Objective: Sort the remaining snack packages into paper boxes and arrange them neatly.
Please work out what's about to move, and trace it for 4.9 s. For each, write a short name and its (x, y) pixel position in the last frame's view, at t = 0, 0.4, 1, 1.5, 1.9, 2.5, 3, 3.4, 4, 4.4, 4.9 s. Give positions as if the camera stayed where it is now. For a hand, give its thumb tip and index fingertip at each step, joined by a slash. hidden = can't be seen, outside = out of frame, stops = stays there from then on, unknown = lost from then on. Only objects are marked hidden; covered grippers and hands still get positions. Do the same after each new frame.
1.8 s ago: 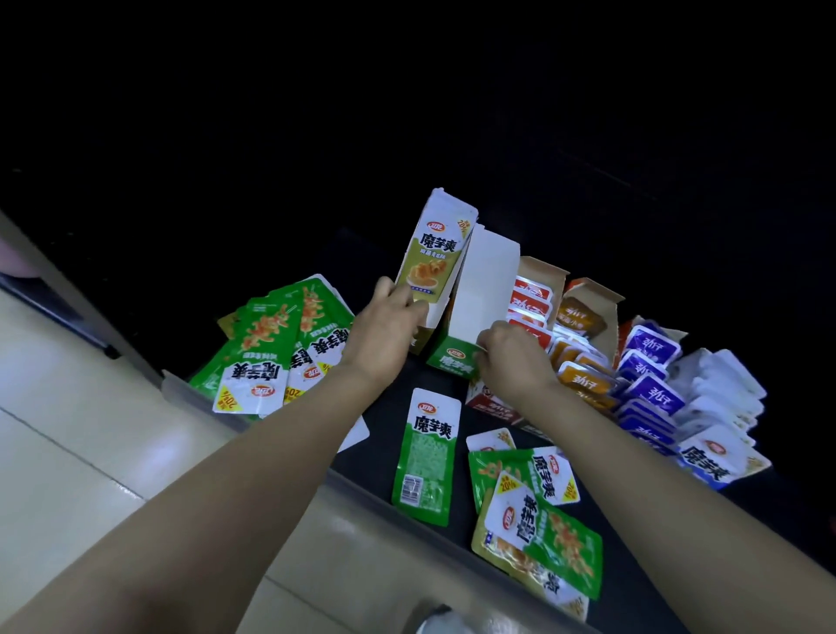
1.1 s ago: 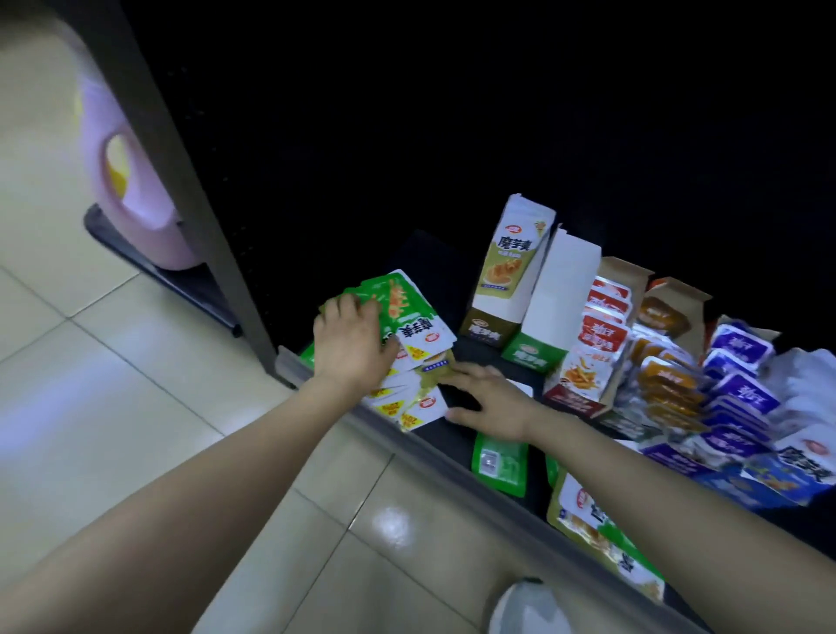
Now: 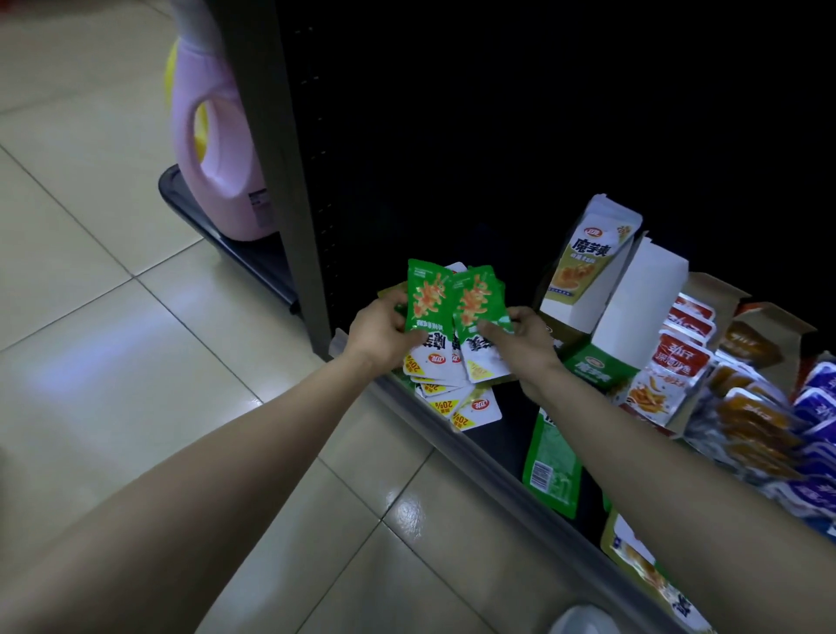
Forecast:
green snack packet: (430, 318) (436, 321) (447, 346) (436, 407) (337, 397) (360, 392) (382, 369) hidden hidden hidden hidden
green snack packet: (481, 322) (472, 314) (474, 339) (447, 383) (354, 357) (372, 359) (399, 337) (396, 357) (387, 387) (418, 378) hidden
bunch of green snack packets: (441, 386) (441, 386) (441, 386) (441, 386) (439, 324) (473, 331) (506, 338) (482, 377) (423, 352) (462, 341) (523, 354)
left hand: (422, 331)/(408, 308) (428, 330)/(424, 318) (416, 304)/(411, 293) (433, 385)/(429, 377) (347, 367)/(345, 363) (361, 363)/(373, 353) (381, 342)/(394, 335) (376, 355)/(397, 353) (406, 360)/(401, 341) (451, 359)/(446, 341) (511, 357)/(505, 331)
right hand: (482, 318)/(499, 308) (467, 313)/(478, 302) (457, 340)/(473, 319) (448, 368)/(445, 352) (422, 339)/(457, 340) (486, 346)/(500, 315) (521, 351)/(516, 323) (506, 379)/(492, 330) (460, 336)/(471, 287) (475, 318)/(459, 328) (524, 350)/(516, 343)

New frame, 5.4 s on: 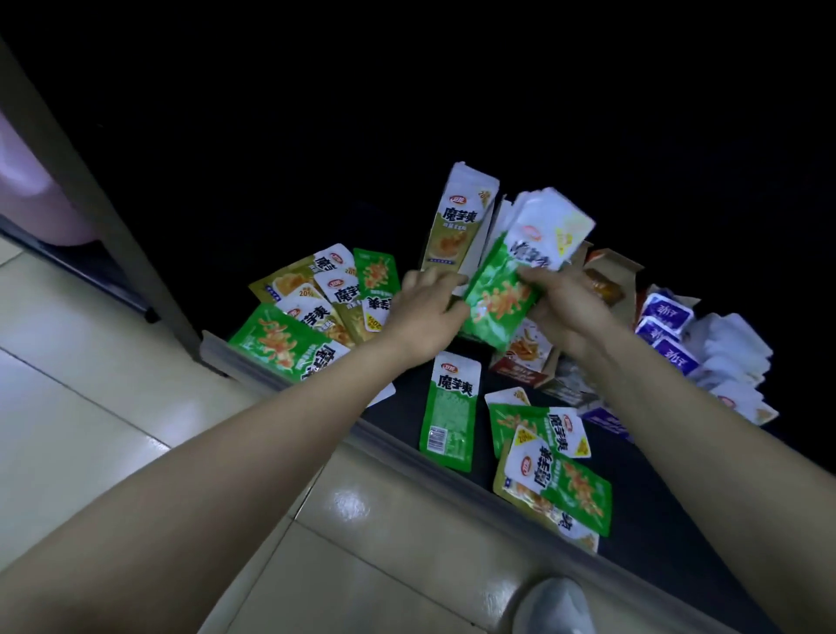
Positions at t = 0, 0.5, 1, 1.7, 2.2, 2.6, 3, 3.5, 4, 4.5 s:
bunch of green snack packets: (522, 271) (536, 234) (506, 261) (518, 281) stops
green snack packet: (451, 410) (451, 410) (451, 410) (451, 410) (445, 395) (356, 330) (264, 338) (311, 318) (388, 330) hidden
green snack packet: (290, 348) (290, 348) (290, 348) (290, 348) (290, 348) (305, 352) (320, 356) (407, 320) (413, 324) (554, 246)
left hand: (461, 297)/(464, 271) (460, 331)/(474, 287) (453, 331)/(475, 289) (394, 340)/(392, 332) (353, 335)/(361, 327) (346, 314)/(349, 315) (247, 321)/(254, 321) (325, 299)/(332, 300) (425, 336)/(426, 307) (466, 298)/(470, 271)
right hand: (514, 273)/(509, 272) (522, 243)/(569, 220) (512, 260)/(527, 255) (442, 384)/(444, 348) (436, 352)/(447, 352) (387, 276)/(377, 287) (329, 381)/(347, 367) (424, 287)/(416, 281) (436, 287)/(437, 278) (557, 249)/(560, 239)

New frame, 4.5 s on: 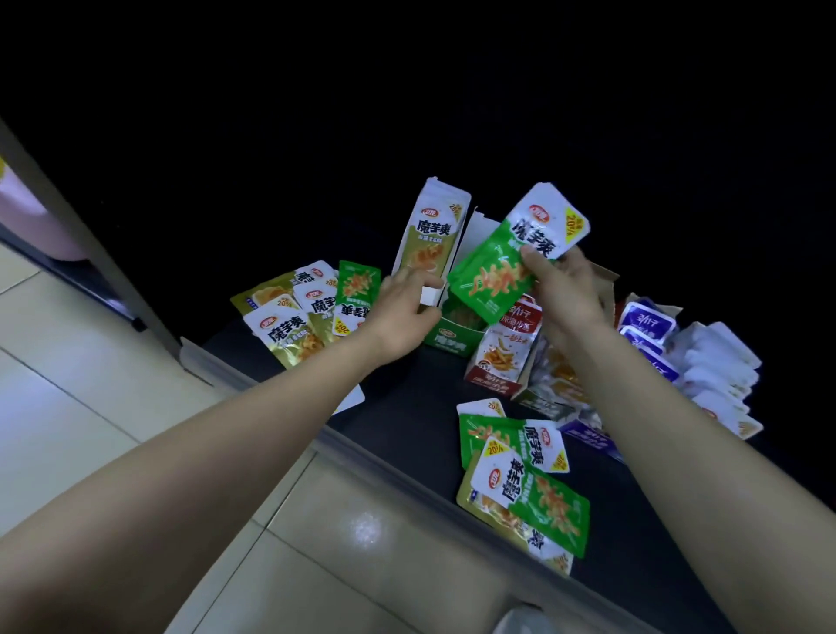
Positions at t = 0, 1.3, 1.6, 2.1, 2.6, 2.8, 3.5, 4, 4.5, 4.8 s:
green snack packet: (519, 254) (478, 273) (479, 274) (470, 276) stops
green snack packet: (530, 494) (530, 494) (530, 494) (530, 494) (530, 494) (530, 494) (520, 483) (526, 441) (425, 381) (396, 381)
green snack packet: (513, 441) (513, 441) (513, 441) (513, 441) (513, 441) (513, 441) (489, 428) (459, 410) (379, 372) (366, 380)
left hand: (431, 305)/(437, 279) (443, 317)/(447, 291) (441, 314)/(445, 296) (435, 320)/(441, 303) (423, 336)/(437, 321) (436, 379)/(435, 376) (474, 423)/(476, 385) (433, 396)/(429, 387) (357, 405)/(367, 375) (380, 384)/(389, 376)
right hand: (519, 256)/(526, 247) (487, 276)/(512, 241) (492, 254)/(497, 242) (486, 275)/(495, 253) (470, 288)/(459, 282) (466, 359)/(456, 365) (511, 494)/(520, 456) (517, 444)/(518, 417) (416, 372)/(414, 352) (387, 370)/(394, 348)

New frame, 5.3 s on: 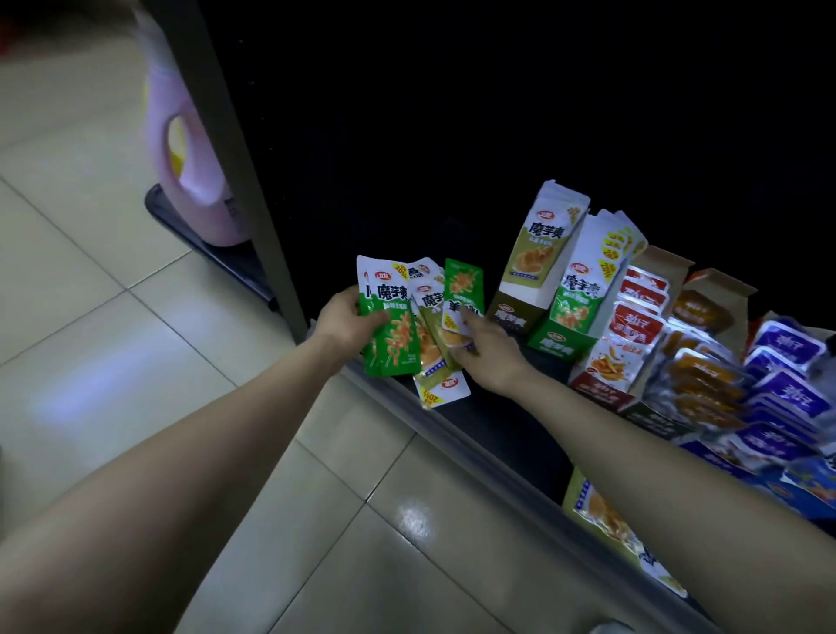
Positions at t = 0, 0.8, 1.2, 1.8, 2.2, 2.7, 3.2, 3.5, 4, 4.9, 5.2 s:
green snack packet: (389, 316) (384, 321) (416, 308) (552, 294) hidden hidden hidden hidden hidden hidden hidden
green snack packet: (366, 318) (359, 324) (388, 307) hidden hidden hidden hidden hidden hidden hidden hidden
green snack packet: (462, 297) (465, 311) (471, 301) (587, 301) (653, 257) (600, 280) stops
bunch of gold snack packets: (431, 333) (431, 333) (431, 333) (431, 333) (431, 333) (431, 333) (433, 333) (435, 330) (453, 326) (567, 217) (569, 221)
left hand: (387, 314)/(382, 301) (378, 317)/(376, 303) (407, 301)/(410, 286) (571, 315)/(549, 286) (545, 350)/(562, 304) (530, 325)/(548, 306) (401, 329)/(368, 289) (386, 312)/(386, 315) (412, 280)/(418, 288) (501, 302)/(507, 253) (518, 292)/(510, 241)
right hand: (452, 343)/(460, 304) (457, 361)/(443, 338) (481, 269)/(483, 268) (567, 302)/(582, 289) (620, 267)/(637, 245) (611, 264)/(655, 224) (432, 339)/(461, 324) (438, 350)/(460, 323) (452, 346)/(455, 321) (558, 240)/(574, 239) (558, 243)/(573, 237)

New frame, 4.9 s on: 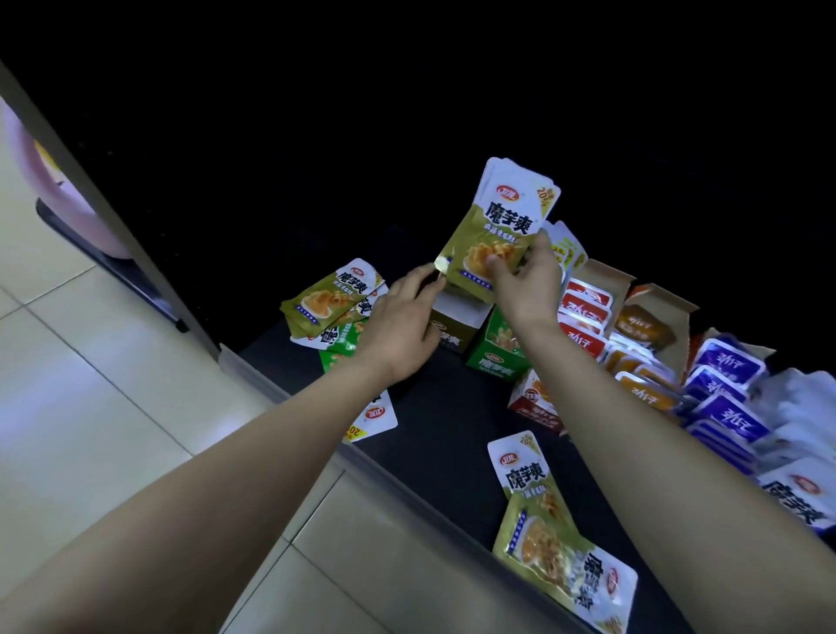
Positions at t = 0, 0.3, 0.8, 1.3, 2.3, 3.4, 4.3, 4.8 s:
bunch of gold snack packets: (498, 230) (499, 234) (472, 271) (474, 271) (474, 271) (474, 271) hidden hidden
bunch of gold snack packets: (332, 298) (332, 298) (332, 298) (342, 288) (356, 311) (395, 312) (474, 263) (472, 277)
green snack packet: (344, 345) (344, 345) (344, 345) (369, 345) (377, 359) (404, 378) (404, 378) (394, 367)
left hand: (433, 322)/(439, 268) (452, 310)/(443, 254) (446, 306)/(441, 250) (342, 325)/(343, 294) (364, 347)/(325, 288) (401, 343)/(400, 300) (420, 347)/(442, 300) (379, 380)/(380, 318)
right hand: (492, 254)/(510, 252) (493, 257)/(509, 250) (491, 265)/(505, 246) (379, 329)/(369, 307) (392, 395)/(369, 354) (396, 312)/(404, 303) (477, 268)/(490, 286) (433, 340)/(421, 332)

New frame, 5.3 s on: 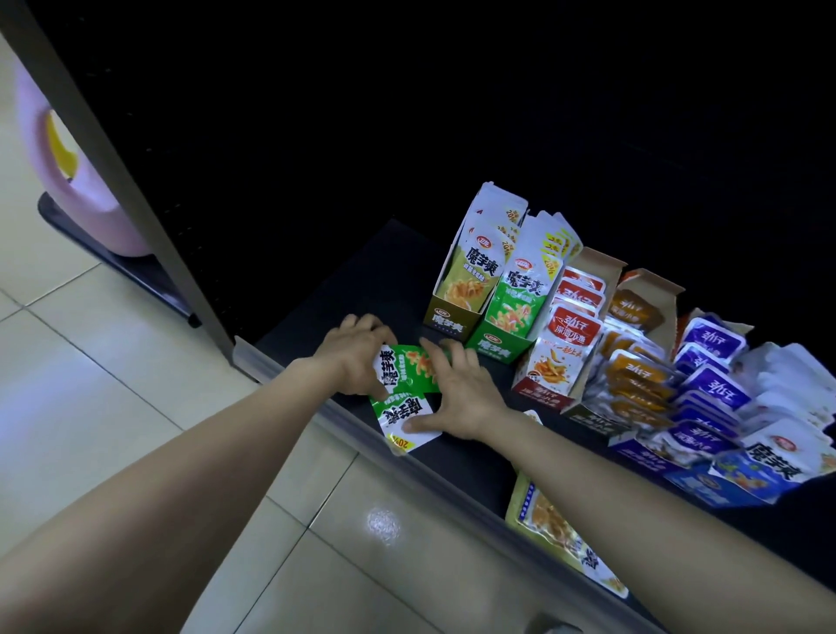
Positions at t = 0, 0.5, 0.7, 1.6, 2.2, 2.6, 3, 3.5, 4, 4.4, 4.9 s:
green snack packet: (402, 369) (419, 381) (421, 384) (522, 291) (549, 283) (565, 266) (536, 280) (518, 280) (493, 329) (468, 357) (501, 296)
green snack packet: (404, 417) (410, 410) (405, 416) (514, 357) (528, 333) (456, 270) (456, 302) (471, 303) (442, 335) (413, 359) (514, 274)
left hand: (387, 393)/(397, 336) (392, 407)/(406, 348) (395, 414)/(406, 351) (485, 324)/(487, 302) (462, 306)/(461, 288) (401, 271)/(412, 254) (387, 264)/(399, 260) (432, 311)/(434, 285) (406, 316)/(412, 319) (432, 329)/(418, 312) (443, 303)/(453, 283)
right hand: (402, 426)/(423, 334) (427, 421)/(435, 350) (435, 424)/(445, 364) (523, 313)/(528, 313) (552, 297)/(560, 290) (570, 279)/(561, 286) (543, 278)/(531, 287) (523, 280)/(531, 288) (500, 314)/(505, 324) (475, 329)/(486, 319) (514, 291)/(513, 282)

